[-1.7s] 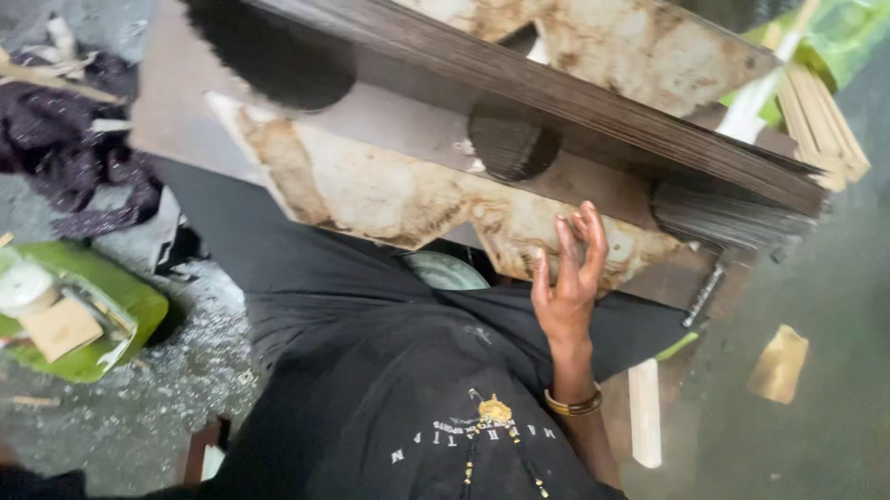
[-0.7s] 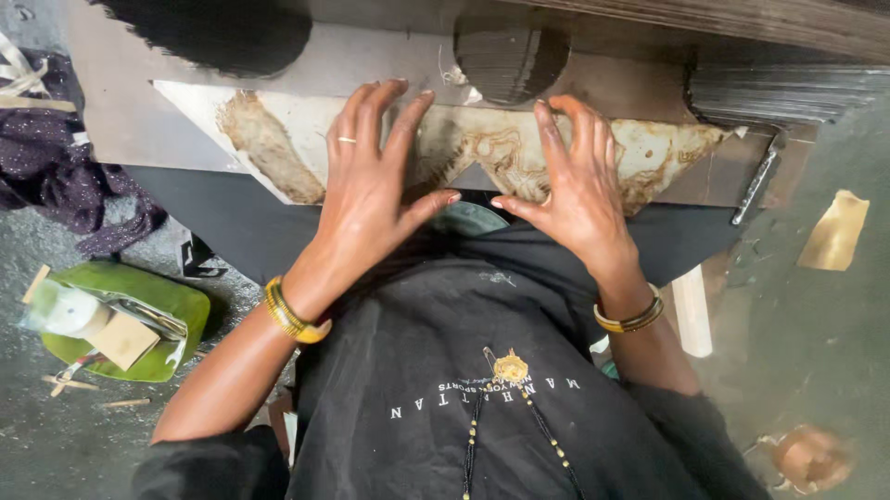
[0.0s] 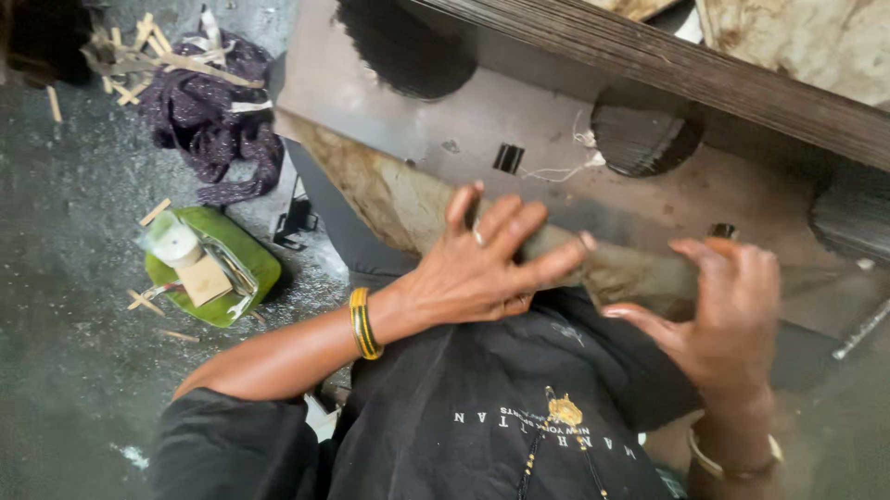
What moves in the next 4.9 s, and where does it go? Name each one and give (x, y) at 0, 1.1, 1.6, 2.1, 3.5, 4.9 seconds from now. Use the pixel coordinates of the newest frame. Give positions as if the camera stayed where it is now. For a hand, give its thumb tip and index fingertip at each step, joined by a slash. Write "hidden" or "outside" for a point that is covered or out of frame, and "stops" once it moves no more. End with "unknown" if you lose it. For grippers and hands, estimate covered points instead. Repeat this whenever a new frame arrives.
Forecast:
stained notched metal sheet: (570, 257) (545, 91) (612, 64) (612, 65) (617, 65) (557, 97)
left hand: (528, 296)/(572, 235) outside unknown
right hand: (615, 311)/(687, 250) (701, 249)/(725, 255) (731, 199)/(759, 214) (714, 193)/(760, 204) (757, 208)/(778, 221) (735, 198)/(754, 202)

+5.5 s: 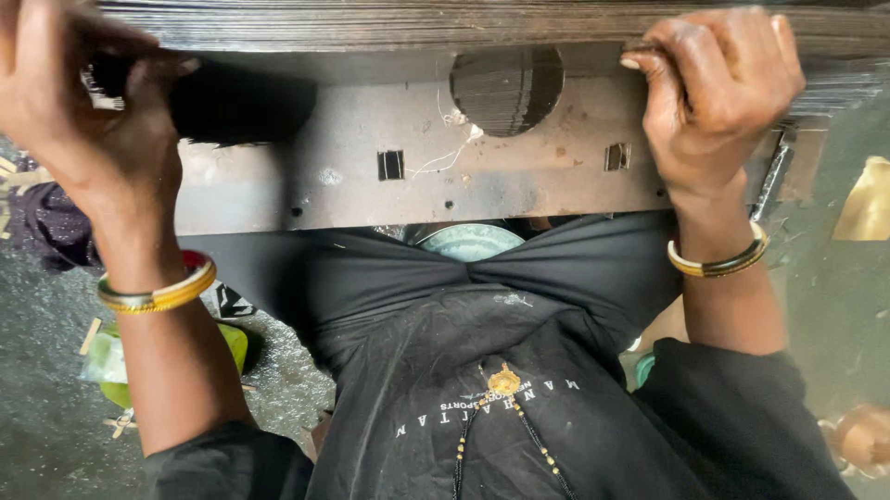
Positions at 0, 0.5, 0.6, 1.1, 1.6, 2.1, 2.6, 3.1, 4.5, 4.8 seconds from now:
stained notched metal sheet: (417, 50) (511, 41) (508, 50) hidden hidden hidden hidden hidden hidden hidden
stack of notched metal sheets: outside outside outside outside outside outside outside outside (503, 122) (495, 124)
left hand: (173, 95)/(145, 75) (464, 48)/(476, 20) (468, 39)/(481, 14) (331, 99)/outside (354, 117)/outside outside outside outside (341, 221)/(420, 117) (335, 224)/(416, 118)
right hand: (641, 67)/(655, 58) (634, 63)/(649, 55) (631, 66)/(650, 55) (628, 73)/(606, 23) (615, 85)/(588, 41) outside outside outside (567, 221)/(544, 105) (567, 223)/(545, 107)

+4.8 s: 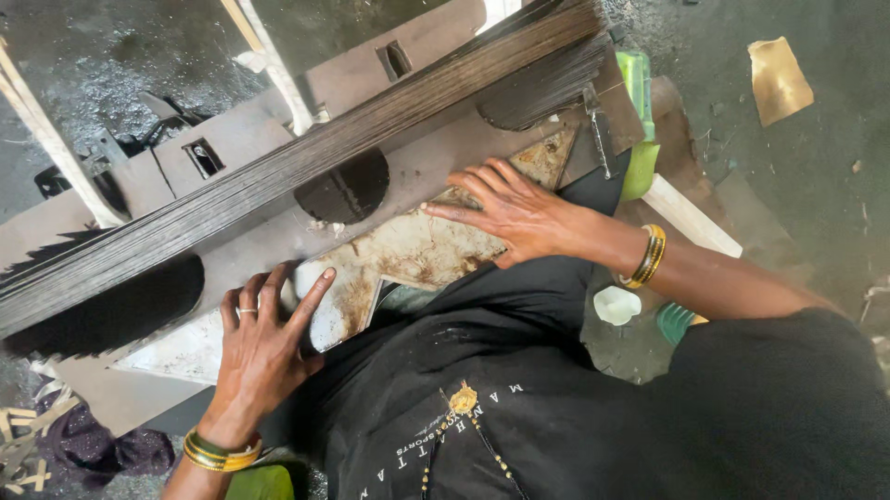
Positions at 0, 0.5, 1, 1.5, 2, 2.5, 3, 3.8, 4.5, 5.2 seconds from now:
stack of notched metal sheets: (382, 257) (383, 262) (366, 262) (363, 265) (333, 262) (296, 254) (279, 269) (277, 273) (281, 259) (296, 263)
left hand: (318, 365)/(333, 268) (319, 362)/(324, 269) (304, 357)/(310, 262) (306, 357)/(309, 260) (300, 358)/(286, 259) (250, 318)/(241, 239) (248, 314)/(241, 235) (253, 324)/(239, 246) (255, 327)/(244, 240) (252, 337)/(234, 244)
right hand: (501, 272)/(425, 208) (499, 275)/(426, 210) (571, 118)/(625, 54) (589, 76)/(619, 44) (566, 73)/(619, 38) (568, 120)/(667, 76) (550, 172)/(645, 119) (565, 131)/(578, 81) (571, 100)/(589, 43) (492, 79)/(538, 36)

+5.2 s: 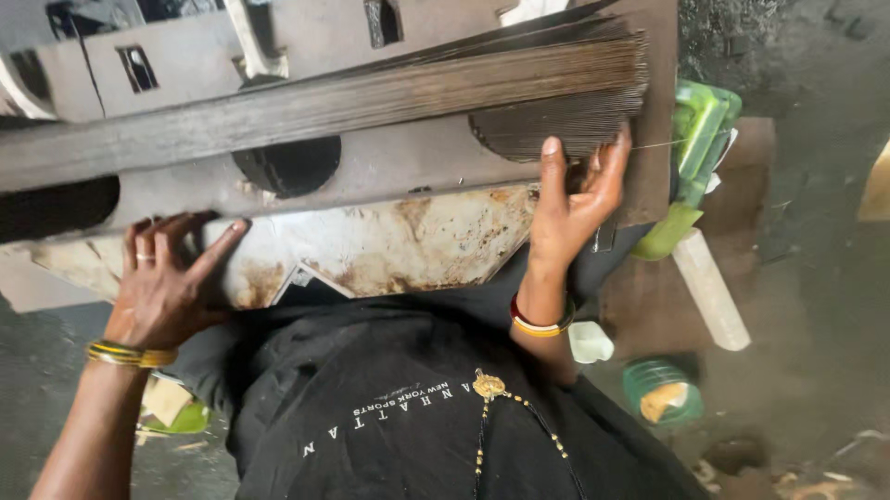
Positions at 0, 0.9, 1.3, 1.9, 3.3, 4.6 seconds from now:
stack of notched metal sheets: (299, 242) (330, 245) (327, 236) (317, 235) (353, 213) (344, 207)
left hand: (234, 315)/(240, 224) (251, 319)/(271, 230) (256, 319)/(273, 229) (279, 310)/(278, 217) (285, 300)/(293, 205) (337, 290)/(296, 185)
right hand: (552, 143)/(615, 115) (562, 89)/(596, 66) (581, 87)/(605, 68) (621, 63)/(680, 56) (603, 39)/(674, 34) (407, 212)/(411, 148)

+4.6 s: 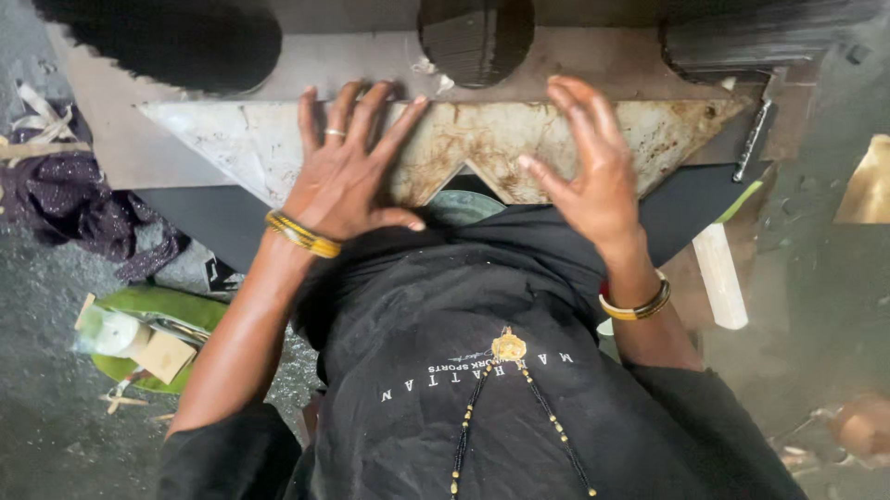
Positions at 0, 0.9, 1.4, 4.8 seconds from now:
stained notched metal sheet: (463, 133) (462, 132) (464, 168) outside
left hand: (418, 230)/(418, 94) (437, 203)/(413, 91) (418, 182)/(445, 161) outside
right hand: (528, 155)/(565, 79) (476, 175)/(504, 99) (512, 177)/(544, 147) unknown

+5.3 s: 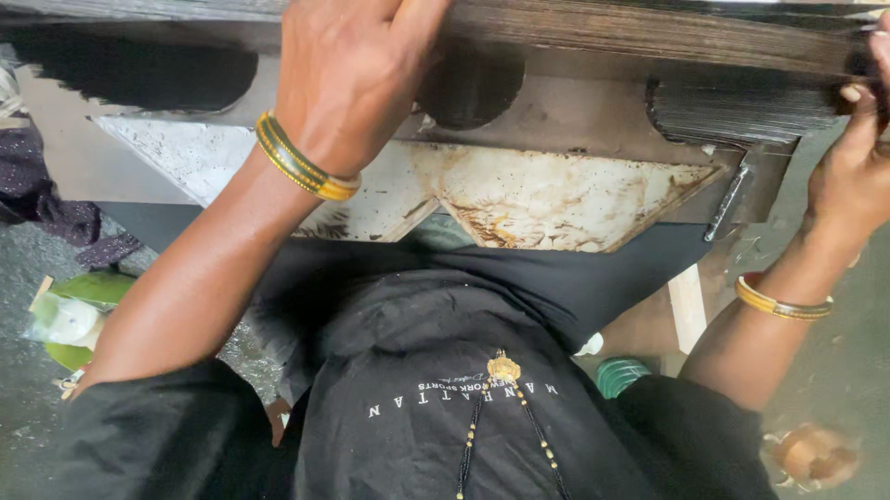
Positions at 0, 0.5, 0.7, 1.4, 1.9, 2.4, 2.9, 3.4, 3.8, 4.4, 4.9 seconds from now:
stained notched metal sheet: (438, 169) (438, 169) (438, 169) (438, 169) (436, 170) (430, 168) (410, 184) (393, 204) (299, 142) (206, 61) (329, 47)
right hand: (872, 94)/(884, 37) (698, 94)/(679, 27) (640, 111)/(602, 59) (503, 184)/(523, 102) (475, 203)/(499, 127) (458, 211)/(478, 130) (449, 224)/(462, 153) (527, 209)/(535, 214) (532, 161)/(550, 183) (479, 100)/(489, 100) (539, 144)/(550, 126)

